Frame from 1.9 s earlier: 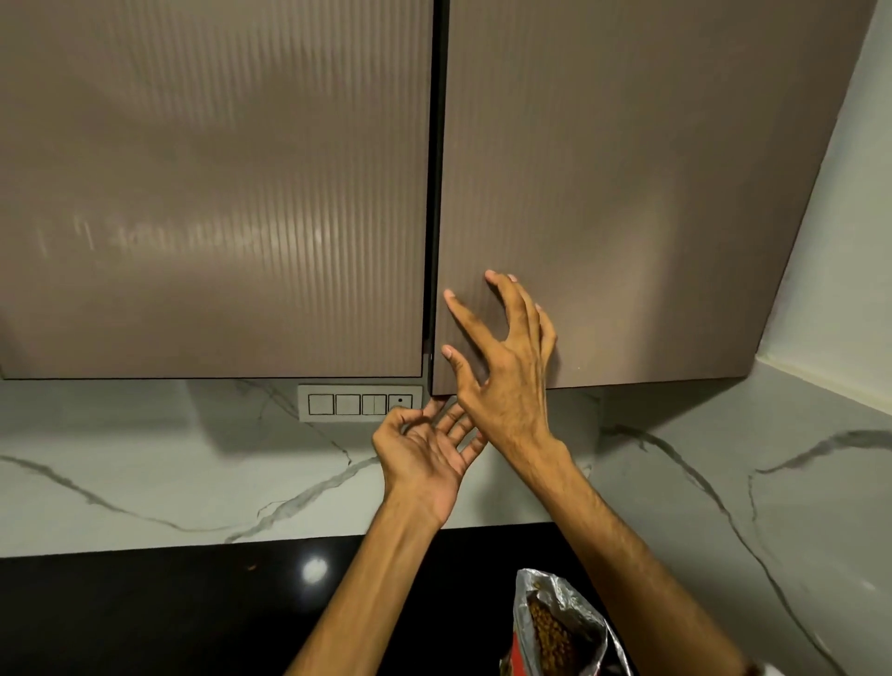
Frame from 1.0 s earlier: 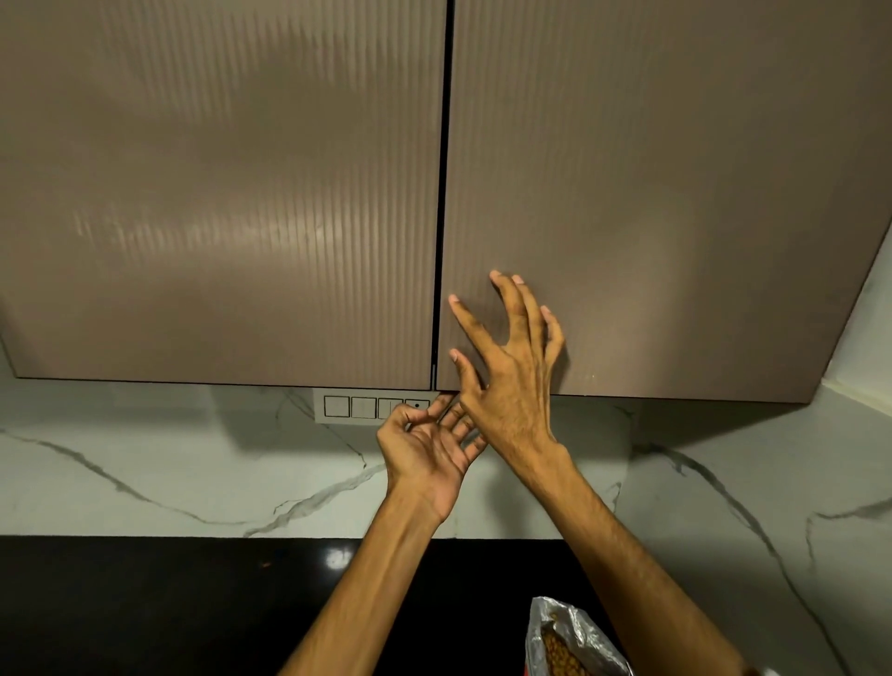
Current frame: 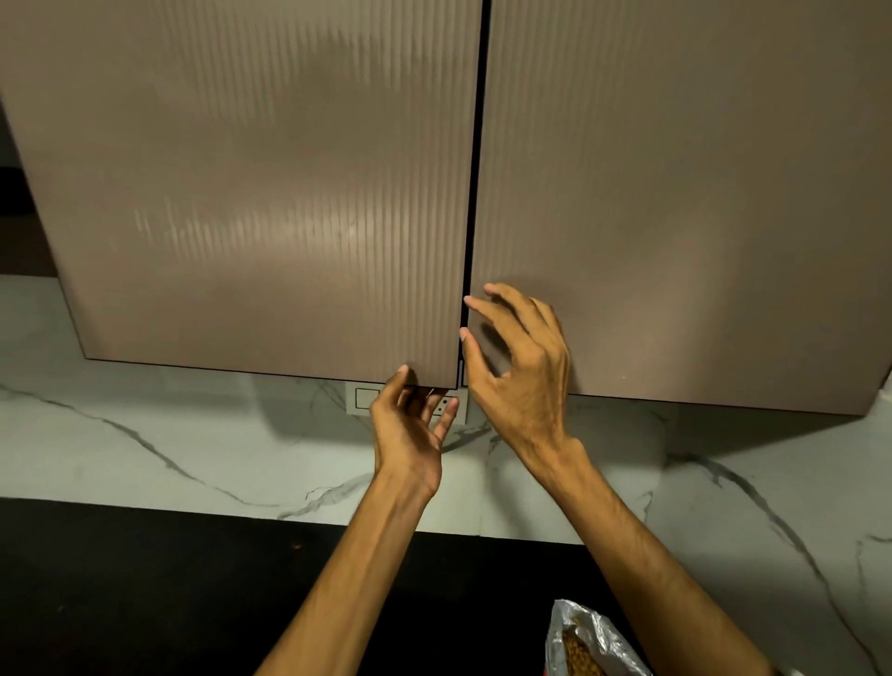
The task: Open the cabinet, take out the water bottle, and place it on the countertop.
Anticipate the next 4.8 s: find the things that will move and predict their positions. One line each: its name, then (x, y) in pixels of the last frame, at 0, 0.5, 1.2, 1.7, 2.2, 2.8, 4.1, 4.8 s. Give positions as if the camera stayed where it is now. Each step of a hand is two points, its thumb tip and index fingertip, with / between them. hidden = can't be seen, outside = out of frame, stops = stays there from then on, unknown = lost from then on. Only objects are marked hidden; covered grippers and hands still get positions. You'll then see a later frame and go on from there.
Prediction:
brown ribbed cabinet door (left-hinged): (258, 188) (250, 186) (212, 184) (154, 177) (64, 194) outside outside outside
left hand: (416, 369)/(427, 370) (400, 401)/(410, 394) (300, 505)/(319, 506) (105, 610)/(108, 538) outside outside outside outside
right hand: (472, 330)/(481, 294) (425, 337)/(451, 272) (318, 412)/(348, 321) (29, 526)/(80, 378) outside unknown

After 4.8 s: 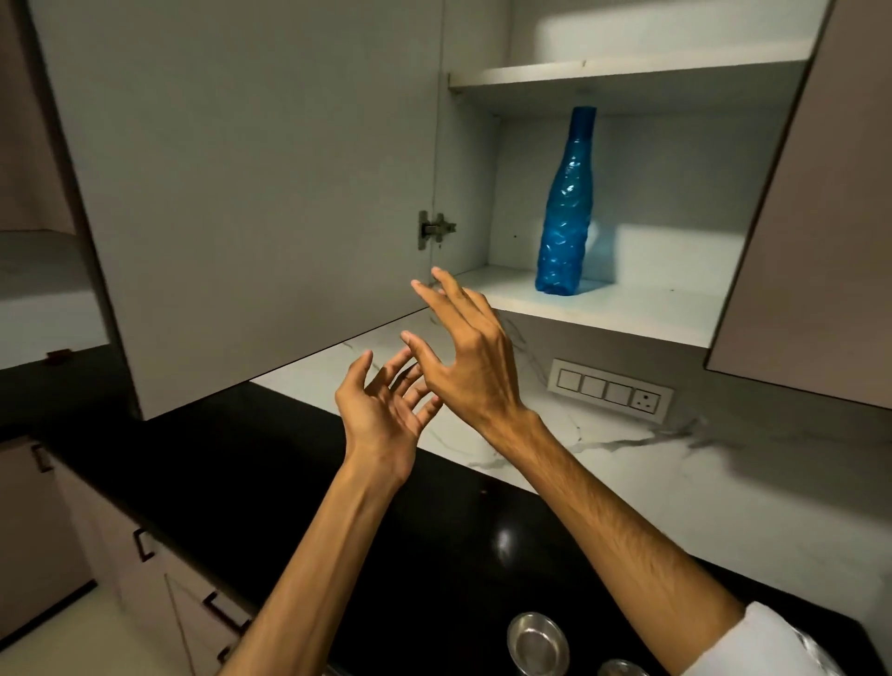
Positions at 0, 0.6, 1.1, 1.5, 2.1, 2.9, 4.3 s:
blue water bottle: (567, 206) (567, 206) (567, 206) (567, 206) (570, 202) (554, 215) (511, 478)
left hand: (374, 354)/(415, 350) (497, 319)/(537, 324) (552, 279)/(548, 265) (571, 260)/(533, 231) (577, 260)/(545, 233) (560, 285)/(524, 249) (508, 546)/(484, 495)
right hand: (408, 333)/(425, 278) (541, 312)/(563, 273) (569, 244)/(600, 219) (551, 214)/(600, 199) (549, 217)/(582, 200) (523, 234)/(572, 206) (475, 503)/(522, 468)

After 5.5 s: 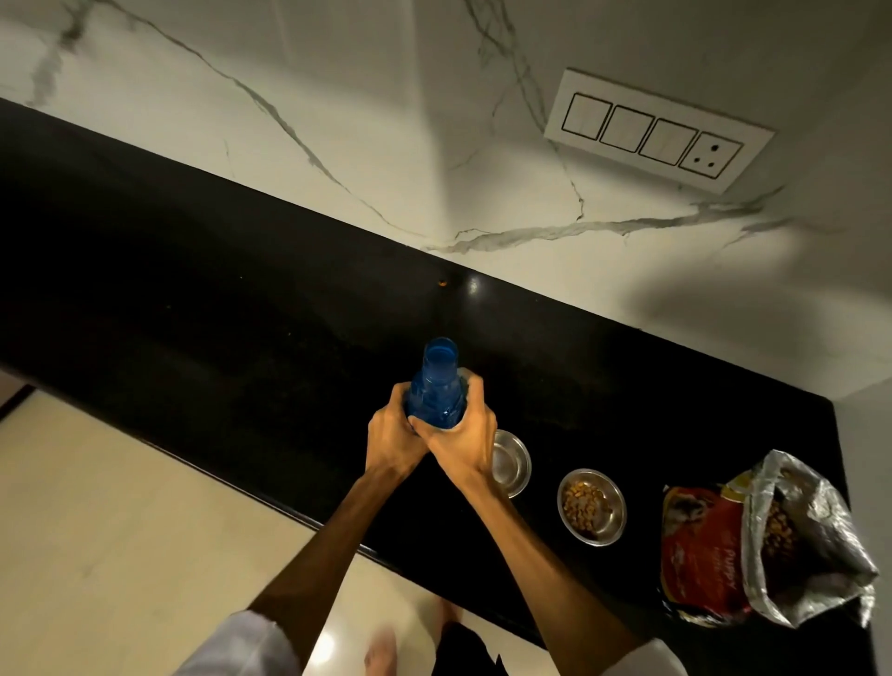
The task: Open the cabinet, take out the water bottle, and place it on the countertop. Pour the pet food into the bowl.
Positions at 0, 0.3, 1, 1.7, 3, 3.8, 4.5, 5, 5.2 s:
blue water bottle: (438, 387) (438, 378) (438, 407) stops
left hand: (445, 425)/(417, 388) (443, 423)/(415, 386) (409, 435)/(383, 392) (306, 382)/(266, 330) unknown
right hand: (408, 421)/(451, 372) (410, 417)/(451, 365) (418, 418)/(469, 371) (259, 375)/(335, 290) unknown

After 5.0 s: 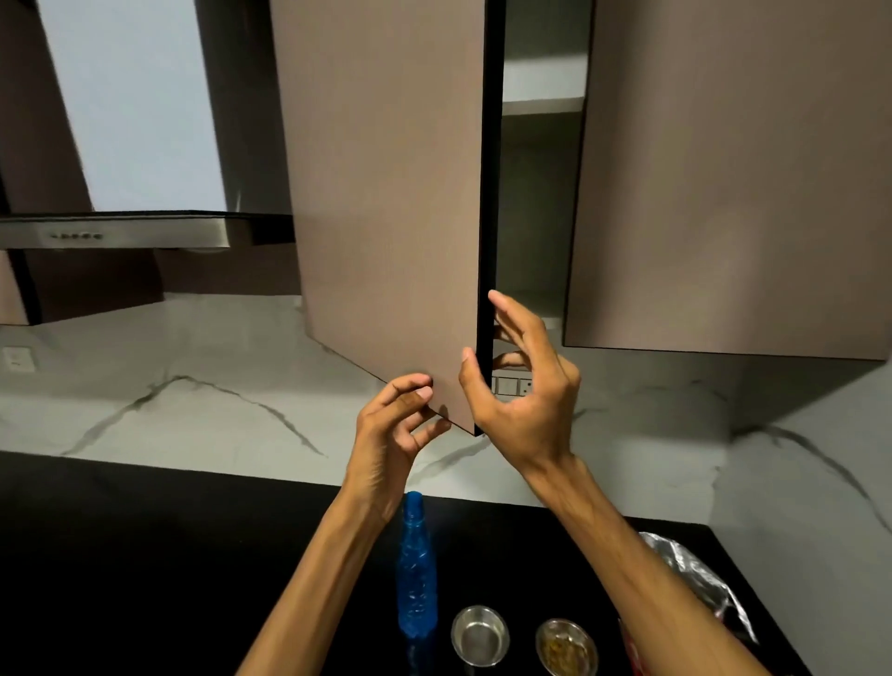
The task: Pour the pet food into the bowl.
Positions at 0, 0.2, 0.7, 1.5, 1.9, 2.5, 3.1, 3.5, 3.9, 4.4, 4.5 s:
brown ribbed cabinet door (left-hinged): (390, 195) (409, 192) (434, 201) (436, 213) (436, 213) (436, 220) (433, 248) stops
left hand: (431, 396)/(435, 382) (455, 384)/(461, 371) (492, 370)/(497, 356) (510, 347)/(513, 335) (514, 342)/(516, 331) (510, 342)/(514, 329) (518, 357)/(520, 344) (532, 410)/(539, 396) (541, 483)/(549, 469) (577, 564)/(577, 551) (589, 580)/(587, 568)
right hand: (471, 350)/(502, 292) (501, 351)/(529, 300) (538, 336)/(561, 289) (545, 325)/(569, 278) (546, 320)/(567, 274) (545, 315)/(566, 272) (553, 327)/(573, 288) (562, 385)/(580, 348) (566, 468)/(585, 428) (618, 539)/(643, 510) (642, 550)/(661, 523)

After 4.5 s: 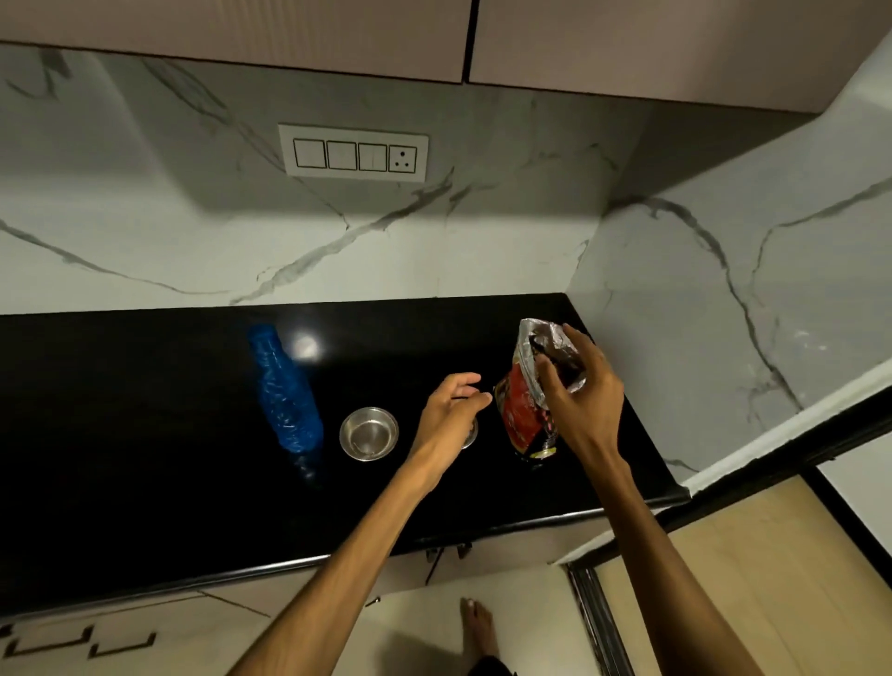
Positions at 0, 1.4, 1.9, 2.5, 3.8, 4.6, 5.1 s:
red and black pet food bag: (537, 390) (538, 384) (537, 383) (556, 393) (547, 416) stops
left hand: (487, 393)/(483, 377) (514, 384)/(519, 381) (516, 384)/(528, 380) (525, 388)/(541, 381) (507, 413)/(527, 398) (507, 416)/(530, 399) (506, 415)/(539, 394)
right hand: (543, 355)/(563, 323) (578, 361)/(553, 369) (558, 359)/(547, 358) (551, 363)/(542, 365) (509, 392)/(529, 401) (506, 390)/(511, 397) (502, 391)/(522, 402)

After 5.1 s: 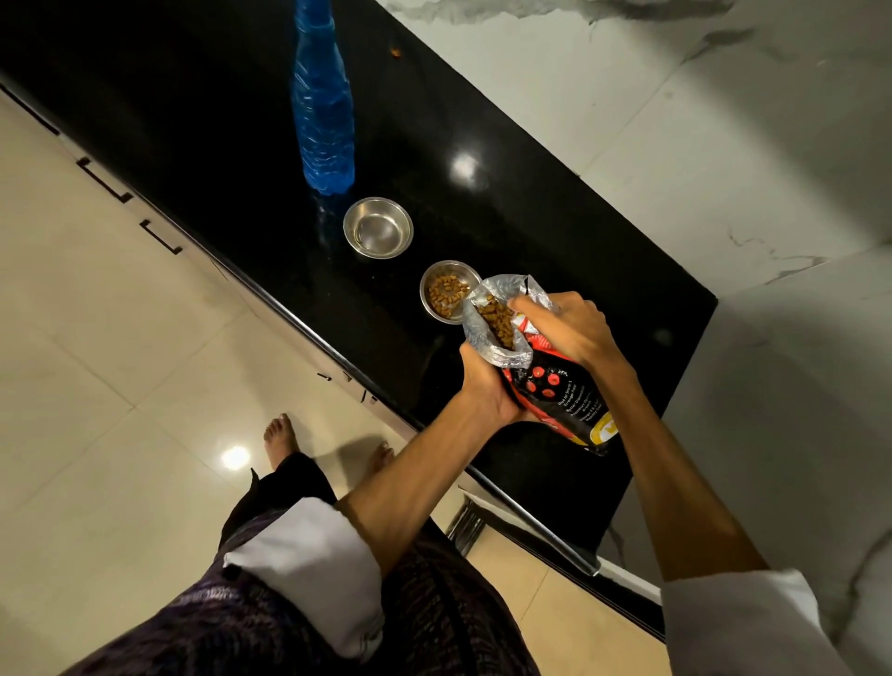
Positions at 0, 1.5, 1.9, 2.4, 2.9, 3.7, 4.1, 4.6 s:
left hand: (494, 322)/(552, 341) (485, 317)/(551, 344) (487, 316)/(552, 345) (490, 314)/(550, 341) (480, 308)/(549, 338) (483, 311)/(548, 342) (474, 309)/(544, 343) (482, 311)/(548, 344)

